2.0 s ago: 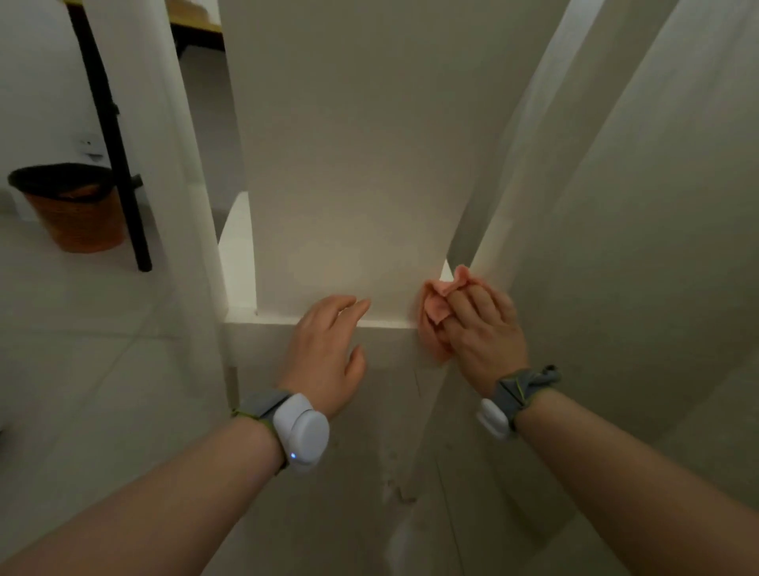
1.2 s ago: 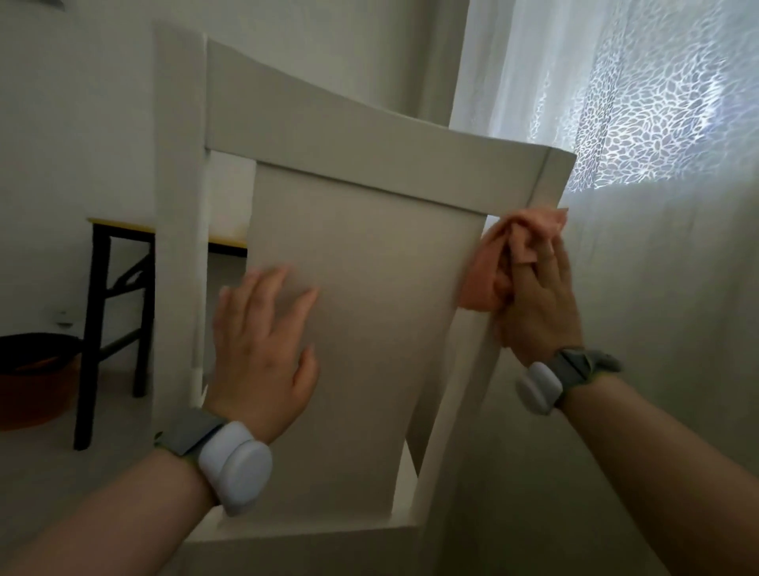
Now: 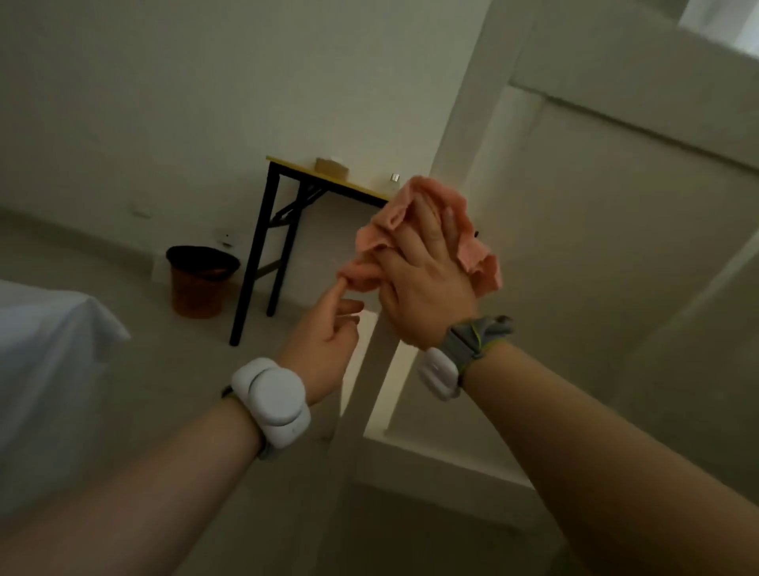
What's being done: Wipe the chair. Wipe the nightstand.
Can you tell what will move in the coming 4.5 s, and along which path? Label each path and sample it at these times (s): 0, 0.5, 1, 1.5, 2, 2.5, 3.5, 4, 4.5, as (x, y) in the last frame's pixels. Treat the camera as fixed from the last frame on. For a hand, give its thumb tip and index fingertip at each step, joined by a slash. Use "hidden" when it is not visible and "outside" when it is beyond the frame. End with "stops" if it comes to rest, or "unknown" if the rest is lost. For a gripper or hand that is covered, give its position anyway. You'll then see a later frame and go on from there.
pink cleaning cloth: (422, 235) (362, 391) (324, 524) (180, 403) hidden hidden outside outside (194, 40)
left hand: (353, 316)/(356, 265) (300, 449)/(310, 423) (266, 524)/(275, 498) (175, 375)/(164, 382) unknown
right hand: (384, 267)/(372, 233) (351, 433)/(336, 402) (331, 553)/(309, 510) (170, 393)/(195, 343) outside outside outside (196, 1)/(189, 8) (214, 46)/(204, 43)

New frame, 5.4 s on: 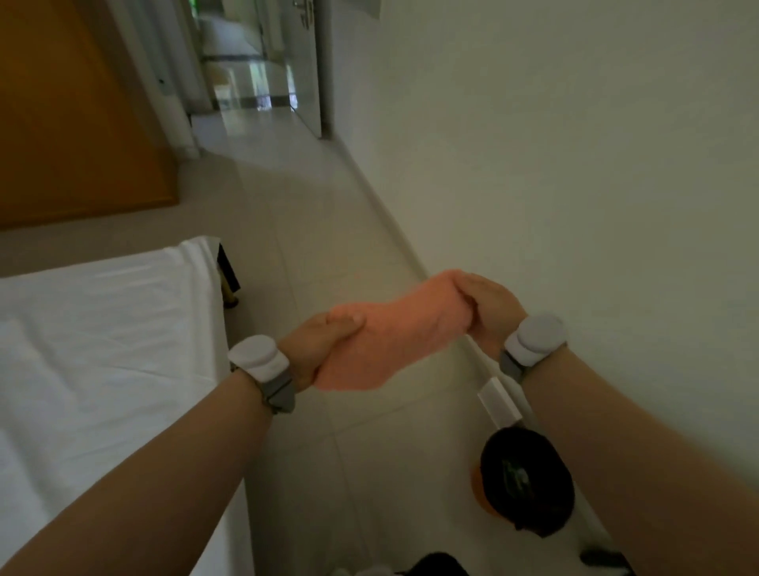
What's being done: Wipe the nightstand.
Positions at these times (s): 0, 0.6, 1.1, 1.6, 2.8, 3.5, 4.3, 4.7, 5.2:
pink cleaning cloth: (394, 335) (348, 227) (317, 170) (280, 125) (195, 78) (102, 68) outside outside outside
left hand: (367, 313)/(377, 323) (314, 206)/(307, 212) (298, 171)/(294, 171) (276, 110)/(278, 108) (153, 85)/(148, 85) (60, 79)/(54, 81) outside outside outside
right hand: (457, 273)/(437, 281) (379, 212)/(372, 208) (335, 157)/(338, 161) (274, 109)/(263, 125) (194, 74)/(189, 65) (99, 62)/(92, 58) outside outside outside

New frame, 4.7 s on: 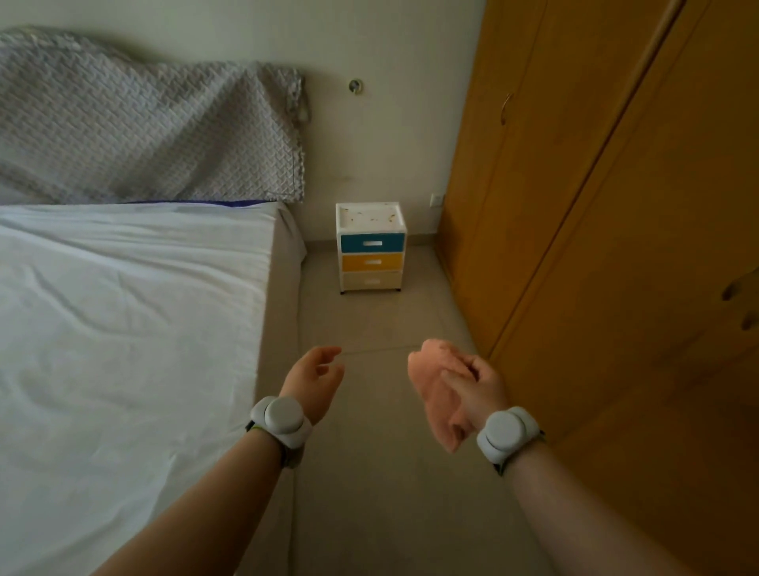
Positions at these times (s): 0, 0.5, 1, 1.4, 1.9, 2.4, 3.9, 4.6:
pink cleaning cloth: (439, 390) (446, 263) (426, 221) (400, 182) (404, 170) (403, 181) (348, 227) (347, 225)
left hand: (341, 362)/(340, 346) (369, 259)/(365, 250) (366, 223)/(362, 218) (345, 181)/(342, 177) (352, 174)/(349, 173) (359, 185)/(356, 185) (344, 233)/(339, 228) (342, 232)/(339, 227)
right hand: (444, 369)/(448, 360) (447, 251)/(450, 242) (425, 211)/(428, 203) (406, 174)/(403, 168) (406, 166)/(406, 159) (406, 175)/(405, 174) (349, 237)/(340, 227) (352, 235)/(341, 226)

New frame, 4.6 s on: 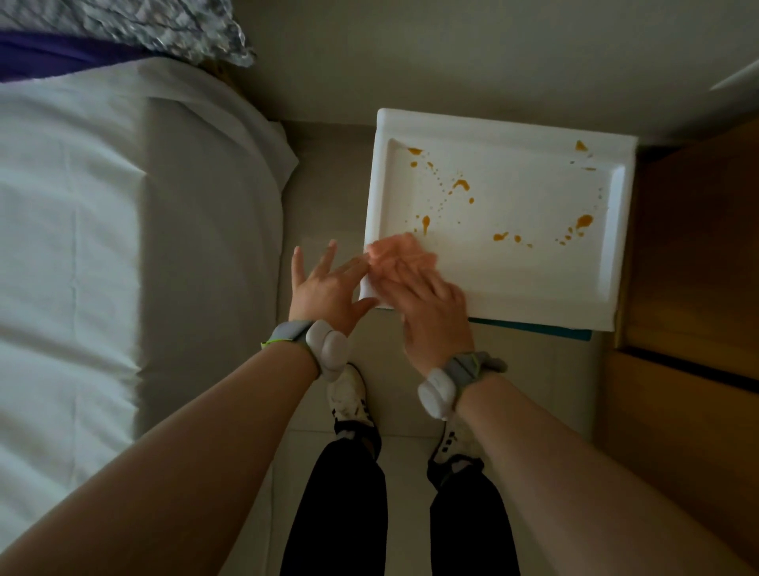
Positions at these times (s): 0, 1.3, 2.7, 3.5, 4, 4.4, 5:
pink cleaning cloth: (401, 264) (419, 207) (494, 179) (458, 183) (479, 199) (512, 215) (531, 248)
left hand: (377, 294)/(370, 251) (384, 248)/(365, 184) (376, 229)/(365, 175) (473, 280)/(428, 198) (446, 304)/(426, 200) (444, 304)/(426, 201) (508, 312)/(478, 209)
right hand: (409, 318)/(378, 268) (427, 257)/(391, 206) (475, 214)/(469, 159) (463, 231)/(434, 185) (484, 248)/(453, 192) (516, 262)/(487, 201) (501, 294)/(495, 233)

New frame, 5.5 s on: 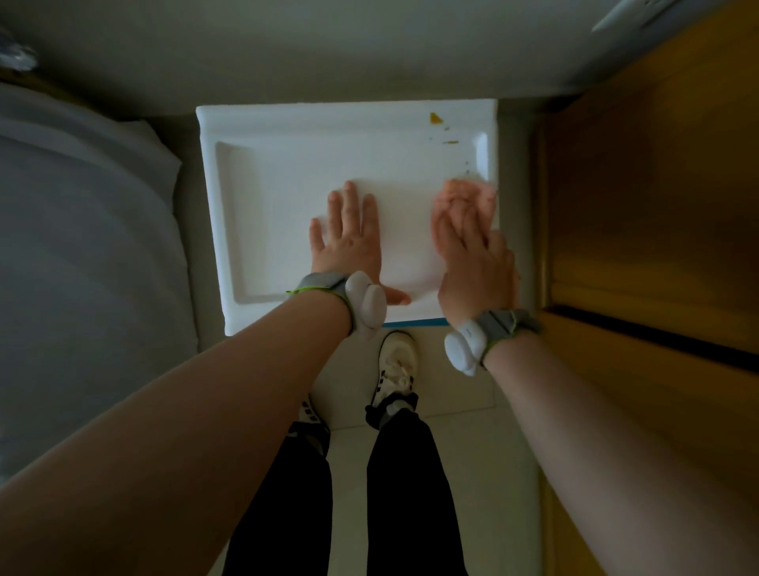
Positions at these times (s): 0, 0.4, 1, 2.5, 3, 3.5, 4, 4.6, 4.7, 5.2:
pink cleaning cloth: (467, 216) (417, 179) (475, 111) (212, 134) (209, 191) (248, 248) (286, 302) (397, 285) (413, 282) (488, 255)
left hand: (407, 298)/(364, 192) (406, 300)/(364, 195) (404, 300)/(364, 194) (226, 212)/(209, 188) (235, 264)/(235, 272) (218, 303)/(222, 290) (231, 300)/(227, 288) (365, 316)/(341, 252) (385, 312)/(356, 250) (385, 286)/(355, 232)
right hand: (455, 268)/(443, 206) (425, 241)/(394, 183) (476, 150)/(465, 96) (222, 178)/(174, 140) (230, 224)/(193, 204) unknown

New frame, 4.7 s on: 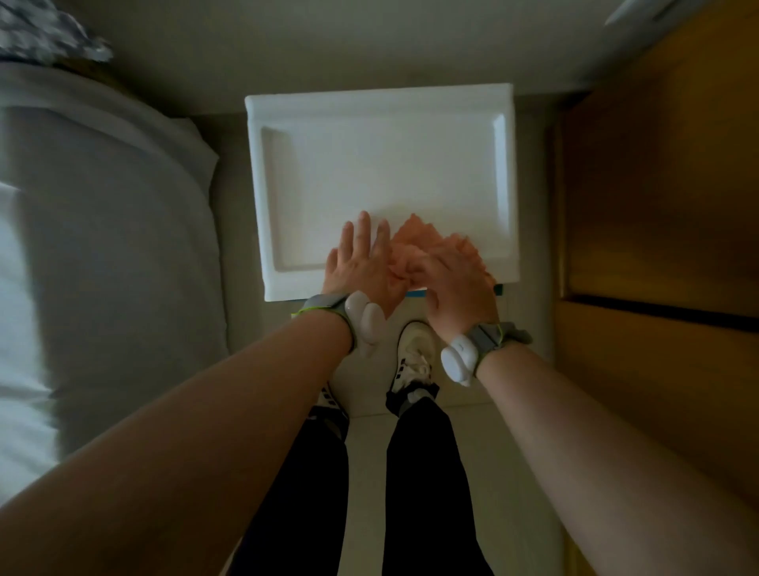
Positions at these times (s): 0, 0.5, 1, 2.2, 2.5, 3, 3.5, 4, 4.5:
pink cleaning cloth: (432, 247) (502, 216) (489, 137) (287, 183) (313, 232) (478, 228) (433, 251) (418, 333) (460, 391)
left hand: (405, 275)/(378, 218) (406, 249)/(378, 200) (403, 260)/(376, 192) (254, 235)/(255, 186) (286, 226)/(259, 187) (324, 260)/(282, 203) (348, 320)/(340, 261) (366, 351)/(358, 286) (440, 378)/(445, 350)
right hand: (434, 289)/(412, 262) (496, 232)/(504, 190) (468, 170)/(475, 119) (298, 233)/(264, 182) (337, 278)/(293, 238) (468, 278)/(465, 215) (432, 305)/(415, 249) (415, 346)/(412, 295) (464, 406)/(513, 312)

